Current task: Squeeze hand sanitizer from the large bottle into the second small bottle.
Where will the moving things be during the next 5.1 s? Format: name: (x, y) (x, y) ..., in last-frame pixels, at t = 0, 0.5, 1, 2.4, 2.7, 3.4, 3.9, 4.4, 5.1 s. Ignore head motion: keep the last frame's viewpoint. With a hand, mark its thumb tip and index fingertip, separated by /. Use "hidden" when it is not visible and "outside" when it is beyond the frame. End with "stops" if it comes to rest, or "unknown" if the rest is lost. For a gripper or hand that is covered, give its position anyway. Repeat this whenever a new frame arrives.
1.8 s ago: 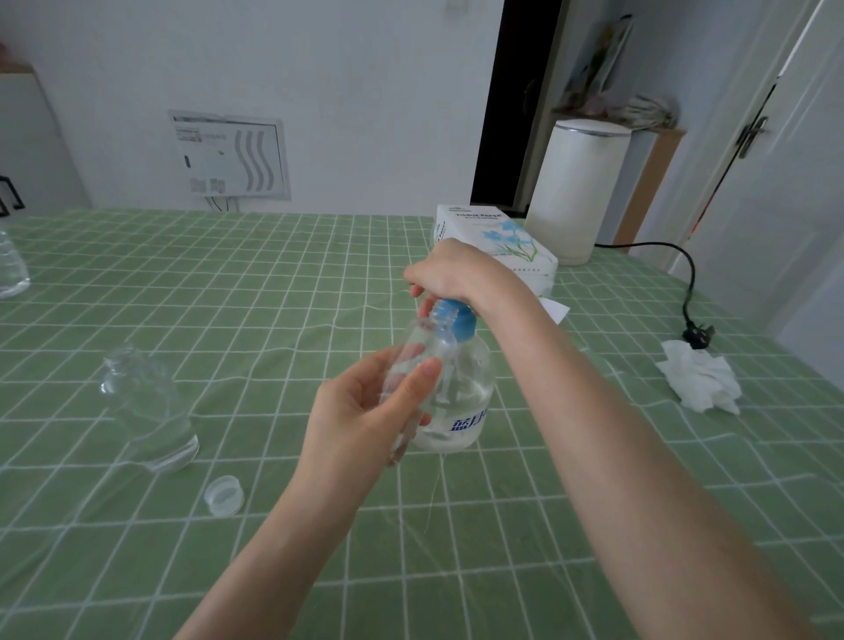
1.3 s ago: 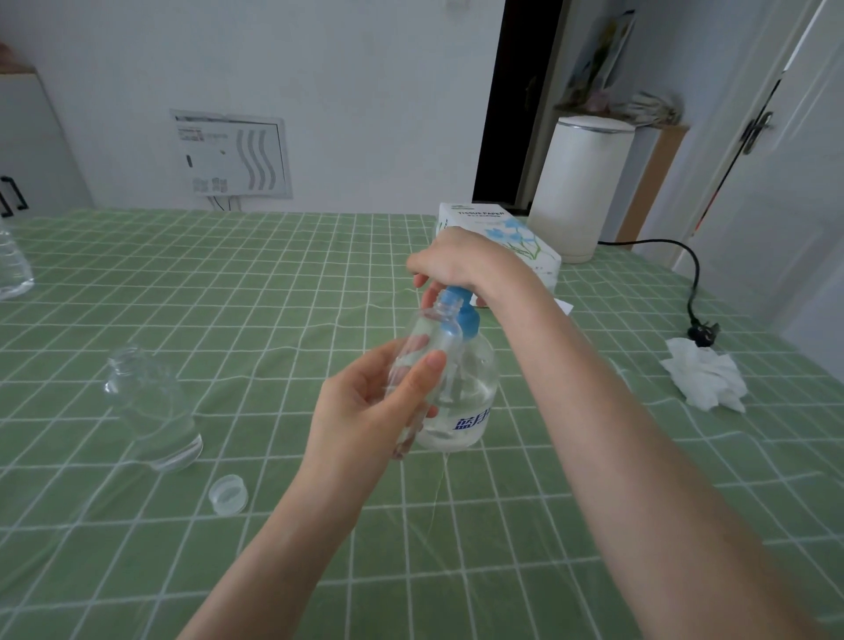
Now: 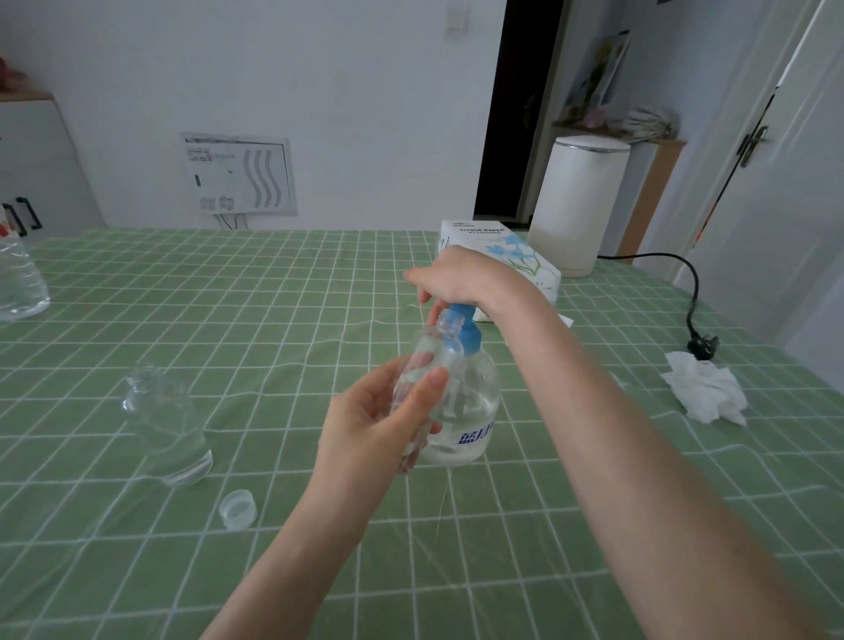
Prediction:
right hand: (415, 279)/(421, 301) (415, 292)/(417, 315) (416, 280)/(417, 303) (429, 287)/(422, 301) (429, 290)/(423, 305) (427, 288)/(425, 303) (430, 281)/(426, 293) (425, 296)/(424, 309) (426, 296)/(424, 310)

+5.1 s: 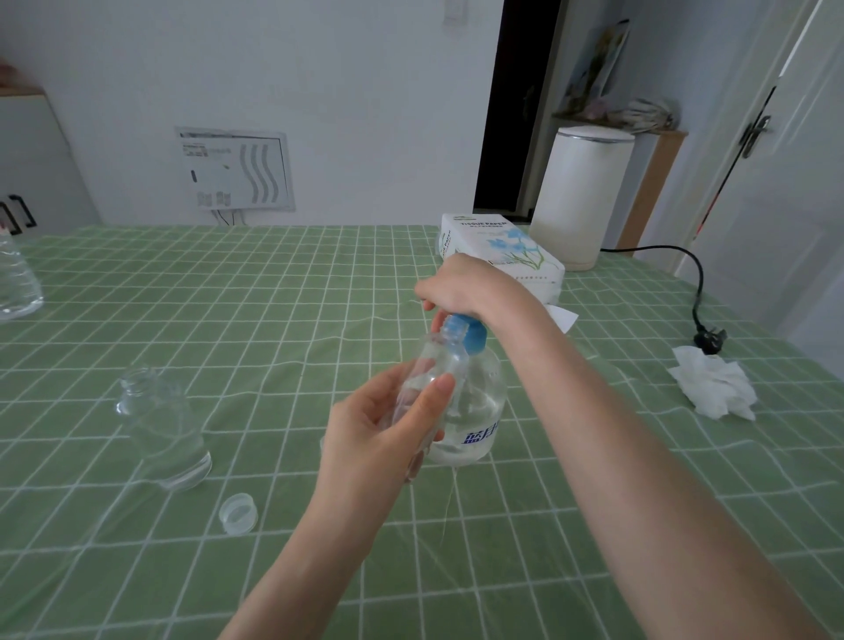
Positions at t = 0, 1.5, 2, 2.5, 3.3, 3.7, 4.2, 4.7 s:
right hand: (428, 292)/(426, 306) (428, 292)/(425, 305) (428, 289)/(426, 304) (429, 278)/(424, 287) (416, 265)/(421, 287) (423, 287)/(420, 300) (426, 287)/(421, 300) (427, 277)/(422, 289)

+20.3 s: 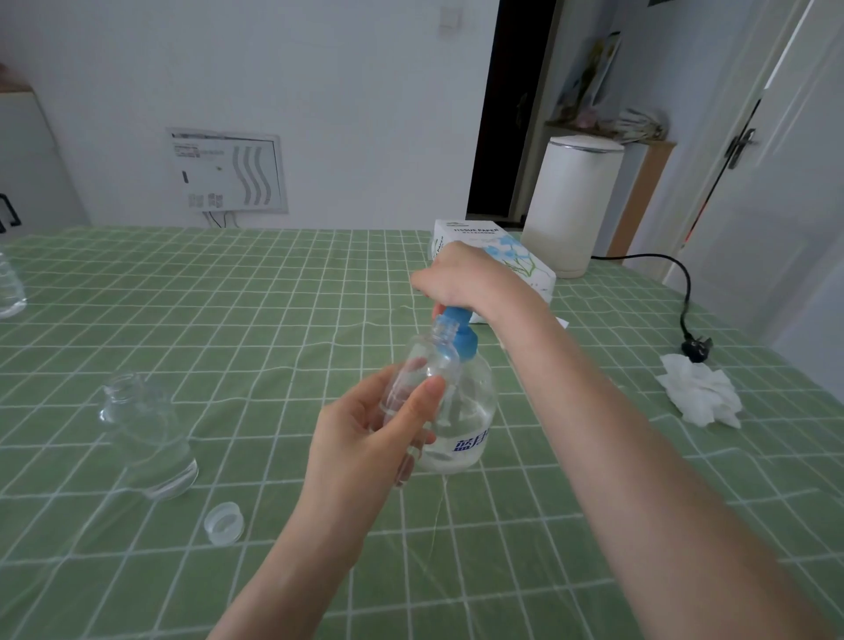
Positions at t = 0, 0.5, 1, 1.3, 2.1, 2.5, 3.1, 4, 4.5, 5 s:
left hand: (445, 386)/(447, 357) (443, 393)/(447, 369) (442, 384)/(448, 365) (446, 391)/(447, 368) (444, 391)/(451, 373) (445, 381)/(452, 364) (443, 382)/(450, 368) (442, 385)/(451, 363) (443, 385)/(449, 361) (443, 390)/(448, 371)
right hand: (431, 284)/(434, 297) (421, 295)/(419, 309) (424, 285)/(419, 304) (421, 296)/(419, 312) (420, 294)/(419, 309) (422, 290)/(415, 305) (413, 256)/(422, 287) (406, 258)/(418, 297) (407, 265)/(419, 298) (412, 287)/(418, 309)

